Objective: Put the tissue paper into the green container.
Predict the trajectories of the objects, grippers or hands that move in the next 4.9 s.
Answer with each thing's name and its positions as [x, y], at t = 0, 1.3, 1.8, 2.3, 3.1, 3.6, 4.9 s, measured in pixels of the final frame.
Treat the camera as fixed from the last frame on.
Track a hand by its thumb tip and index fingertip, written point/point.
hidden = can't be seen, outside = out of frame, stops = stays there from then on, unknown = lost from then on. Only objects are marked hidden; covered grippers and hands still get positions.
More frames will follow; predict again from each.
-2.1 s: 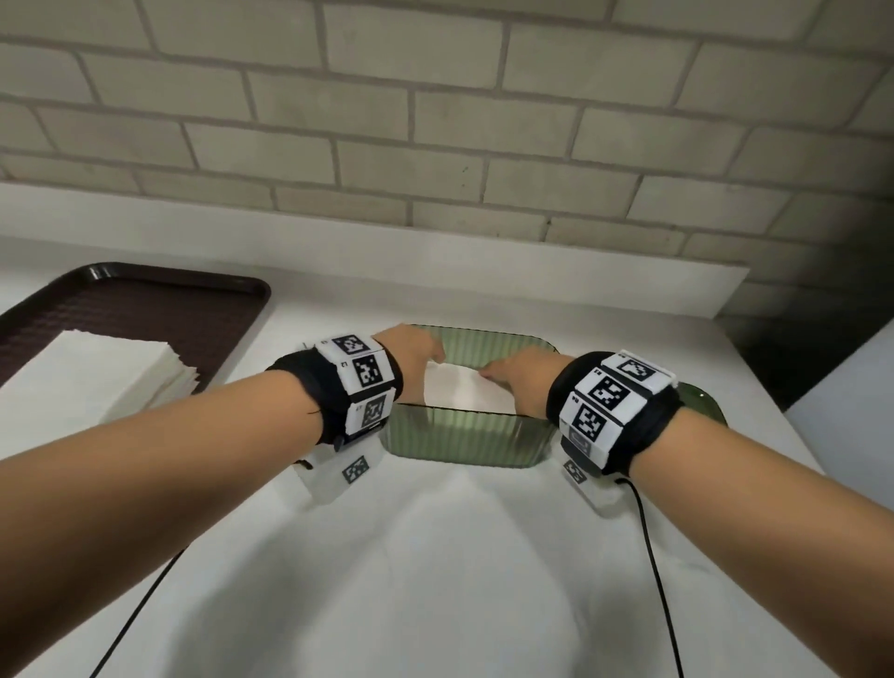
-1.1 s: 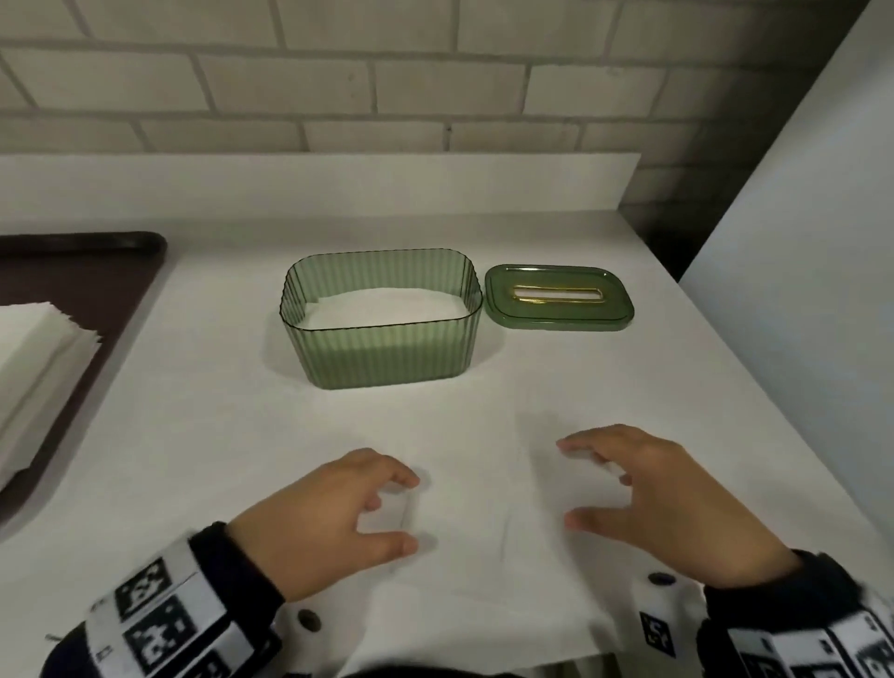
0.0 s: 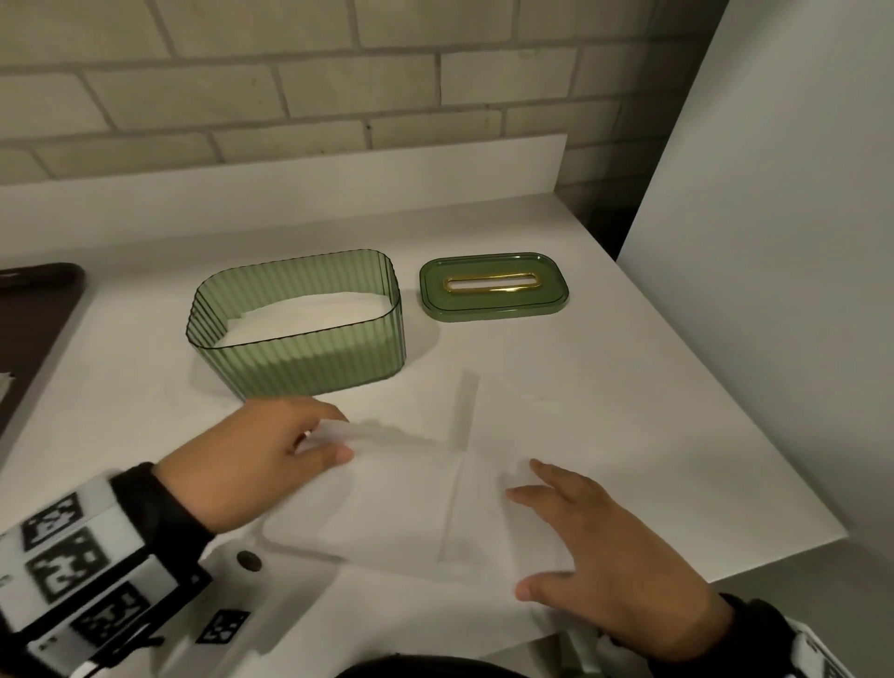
white tissue sheet: [370, 496] [300, 301] [308, 309] [306, 313] hidden hidden hidden
white tissue sheet: [520, 468] [520, 468] [507, 464] [453, 371] [290, 297] [297, 310] hidden
white tissue sheet: hidden hidden hidden hidden [346, 492] [346, 492] [284, 272]
left hand: [371, 445]/[361, 454] [244, 293]/[244, 292] [265, 315]/[246, 278] [228, 277]/[240, 275] [308, 480]/[306, 460] [385, 455]/[373, 383] [211, 288]/[212, 291]
right hand: [501, 578]/[488, 466] [513, 447]/[529, 394] [513, 445]/[536, 390] [471, 313]/[468, 321] [353, 288]/[339, 275] [351, 276]/[363, 261] [470, 398]/[445, 399]

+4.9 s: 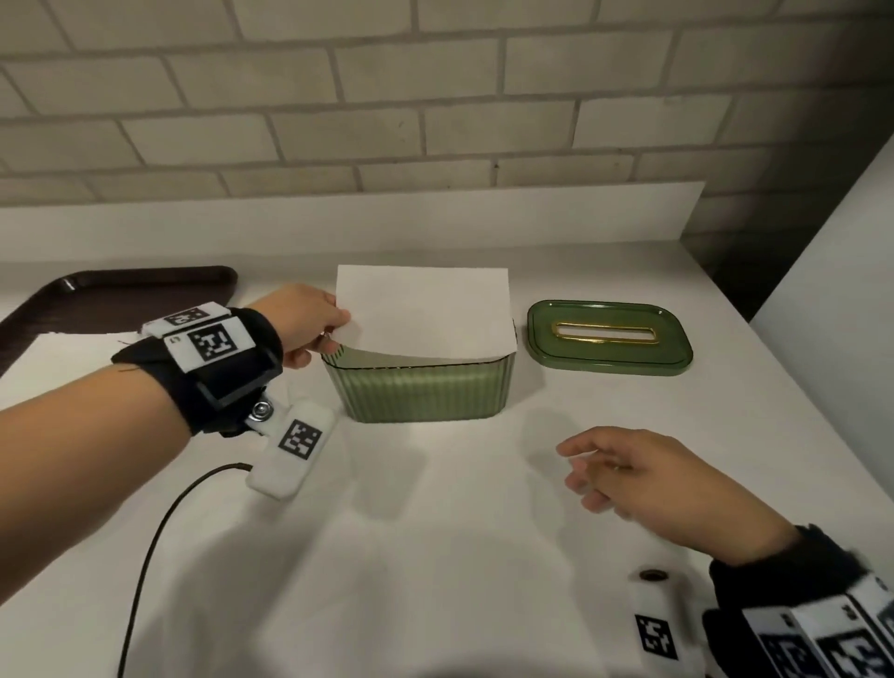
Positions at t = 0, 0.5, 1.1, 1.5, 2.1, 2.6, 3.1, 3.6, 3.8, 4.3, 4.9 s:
white tissue sheet: [425, 313] [394, 344] [332, 359] [299, 344] [299, 344] [299, 344] [299, 344] [299, 344] [299, 344] hidden hidden
white tissue sheet: hidden hidden [312, 563] [312, 563] [322, 499] [354, 438] [350, 349] [374, 422] [357, 427] [370, 391] [414, 339]
left hand: [346, 310]/[347, 315] [338, 328]/[346, 318] [368, 360]/[353, 308] [364, 320]/[343, 295] [168, 365]/[169, 360] [214, 499]/[243, 405] [253, 426]/[276, 365] [253, 389]/[244, 405] [255, 389]/[249, 400] [318, 386]/[320, 328] [375, 322]/[378, 291]
right hand: [580, 461]/[553, 457] [517, 470]/[491, 462] [297, 552]/[348, 463] [289, 547]/[340, 481] [345, 551]/[309, 474] [353, 432]/[310, 405] [372, 343]/[391, 168] [458, 392]/[415, 371] [490, 362]/[436, 335] [432, 355]/[428, 298] [460, 307]/[457, 293]

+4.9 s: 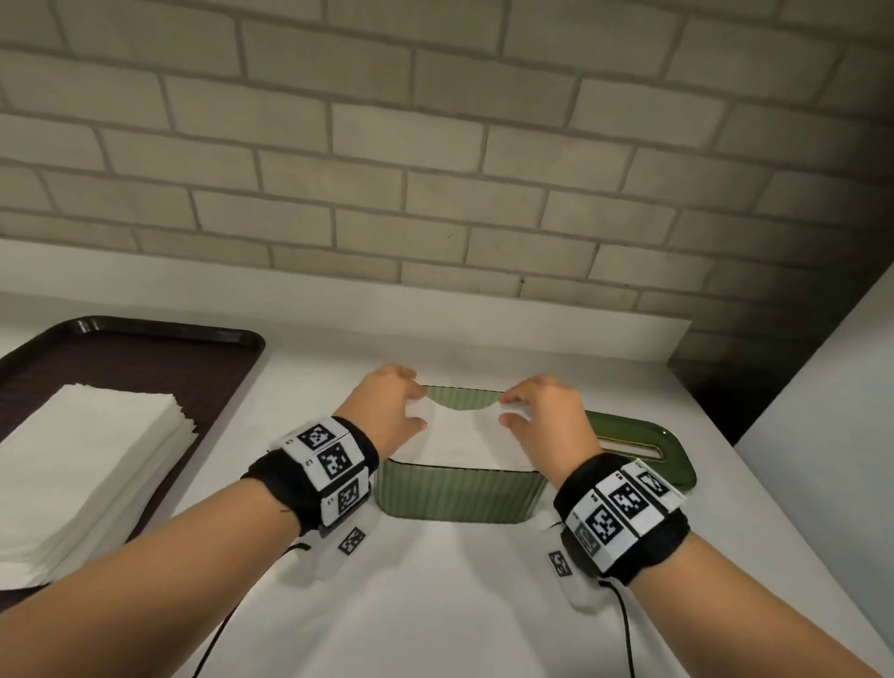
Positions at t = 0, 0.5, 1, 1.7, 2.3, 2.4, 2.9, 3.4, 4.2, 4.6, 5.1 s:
white tissue sheet: [461, 438] [479, 444] [471, 448] [440, 450] [440, 450] [440, 450] [440, 450] hidden hidden hidden hidden
white tissue sheet: hidden hidden hidden hidden [283, 571] [283, 571] [313, 536] [442, 447] [465, 436] [473, 439] [459, 445]
left hand: [425, 416]/[425, 385] [463, 417]/[463, 388] [439, 460]/[425, 437] [406, 404]/[400, 398] [281, 536]/[265, 474] [281, 532]/[267, 469] [302, 487]/[312, 481] [385, 433]/[360, 435] [418, 416]/[404, 380] [440, 455]/[459, 414] [415, 437]/[416, 438]
right hand: [504, 412]/[500, 397] [503, 411]/[494, 386] [508, 457]/[489, 434] [463, 442]/[457, 435] [329, 644]/[336, 595] [330, 640]/[346, 587] [364, 571]/[397, 537] [514, 451]/[547, 418] [507, 437]/[513, 412] [492, 455]/[464, 408] [490, 449]/[501, 438]

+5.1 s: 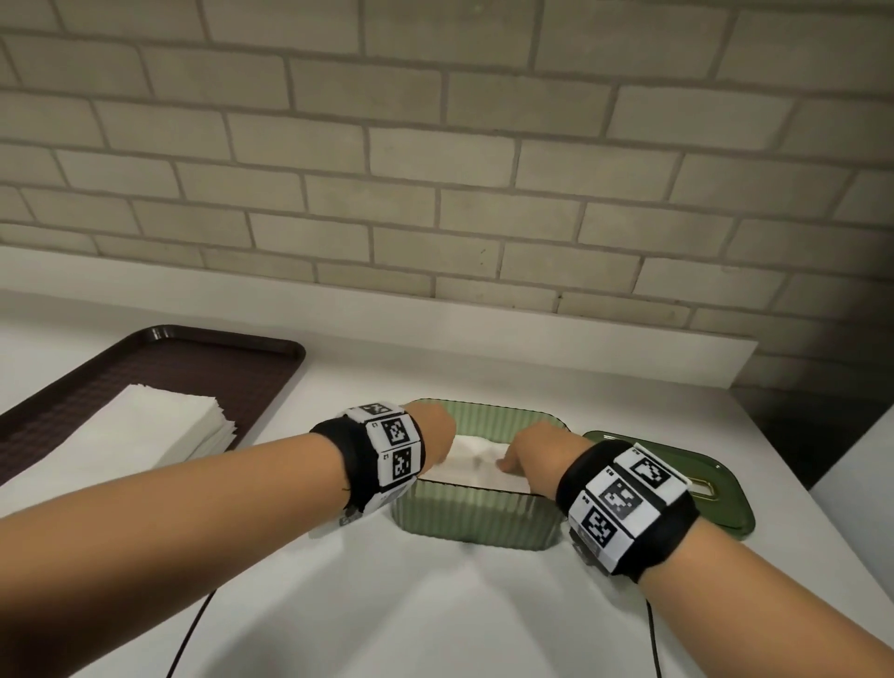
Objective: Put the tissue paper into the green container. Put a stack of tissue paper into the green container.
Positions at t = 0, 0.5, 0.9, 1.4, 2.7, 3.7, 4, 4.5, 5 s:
stack of white tissues: [126, 436] [126, 436] [126, 436] [95, 466] [99, 476] [133, 415] [271, 423] [463, 410] [446, 536]
left hand: [431, 453]/[435, 454] [391, 409]/[398, 405] [126, 448]/[129, 446] [40, 524]/[43, 471] [52, 521]/[61, 468] [54, 417]/[103, 413] [218, 386]/[209, 371] [403, 376]/[406, 367] [380, 562]/[400, 534]
right hand: [510, 471]/[525, 460] [450, 450]/[439, 450] [331, 467]/[321, 464] [158, 400]/[200, 384] [113, 449]/[154, 403] [176, 367]/[183, 365] [312, 381]/[310, 388] [526, 401]/[519, 399] [529, 549]/[526, 528]

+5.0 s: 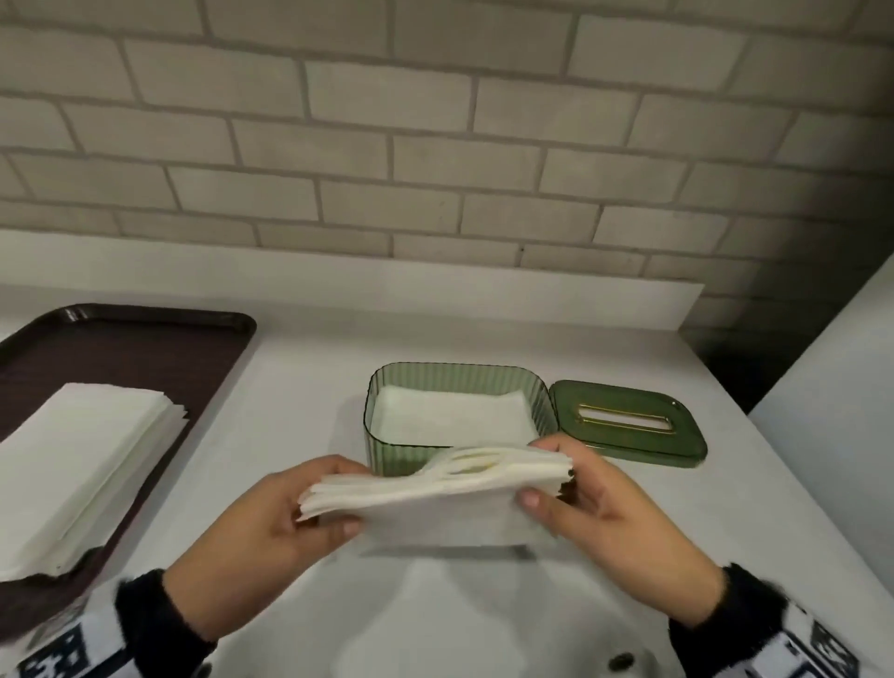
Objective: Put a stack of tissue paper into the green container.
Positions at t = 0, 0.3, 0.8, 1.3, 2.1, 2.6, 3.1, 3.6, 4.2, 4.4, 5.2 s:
stack of white tissues: [439, 499] [432, 579] [444, 589] [467, 546] [468, 564] [433, 509] [444, 539] [449, 557] [462, 464] [467, 410] [459, 409]
left hand: [372, 534]/[391, 503] [373, 608]/[378, 571] [395, 627]/[382, 578] [463, 618]/[472, 506] [455, 641]/[460, 573] [418, 463]/[415, 419] [381, 578]/[378, 509] [396, 599]/[398, 547] [414, 482]/[411, 437] [411, 393]/[387, 358] [407, 398]/[394, 356]
right hand: [522, 501]/[517, 481] [500, 604]/[531, 580] [500, 651]/[506, 609] [481, 550]/[480, 526] [467, 638]/[447, 566] [476, 593]/[463, 563] [509, 537]/[517, 515] [502, 592]/[497, 565] [527, 487]/[507, 445] [536, 414]/[525, 413] [513, 402]/[531, 391]

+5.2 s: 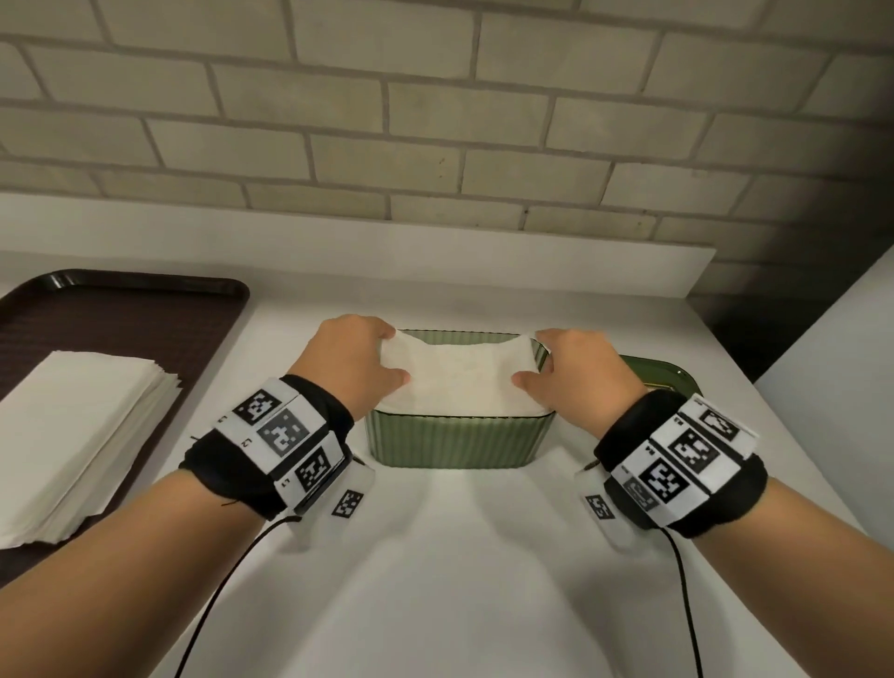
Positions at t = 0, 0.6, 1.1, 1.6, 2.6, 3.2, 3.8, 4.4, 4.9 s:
stack of white tissues: [460, 377] [481, 376] [452, 387] stops
stack of white tissues: [67, 438] [67, 438] [67, 438] [67, 438] [21, 448] [68, 439] [63, 430] [56, 422] [57, 432]
left hand: [405, 367]/[392, 324] [430, 392]/[432, 374] [383, 389]/[415, 354] [254, 403]/[259, 381] outside outside outside outside outside
right hand: [515, 370]/[534, 360] [440, 400]/[435, 391] [480, 380]/[513, 411] [549, 406]/[529, 418] [83, 437]/[67, 456] [63, 395]/[114, 364] [57, 393]/[93, 369] [50, 373]/[63, 352] [82, 372]/[83, 328]

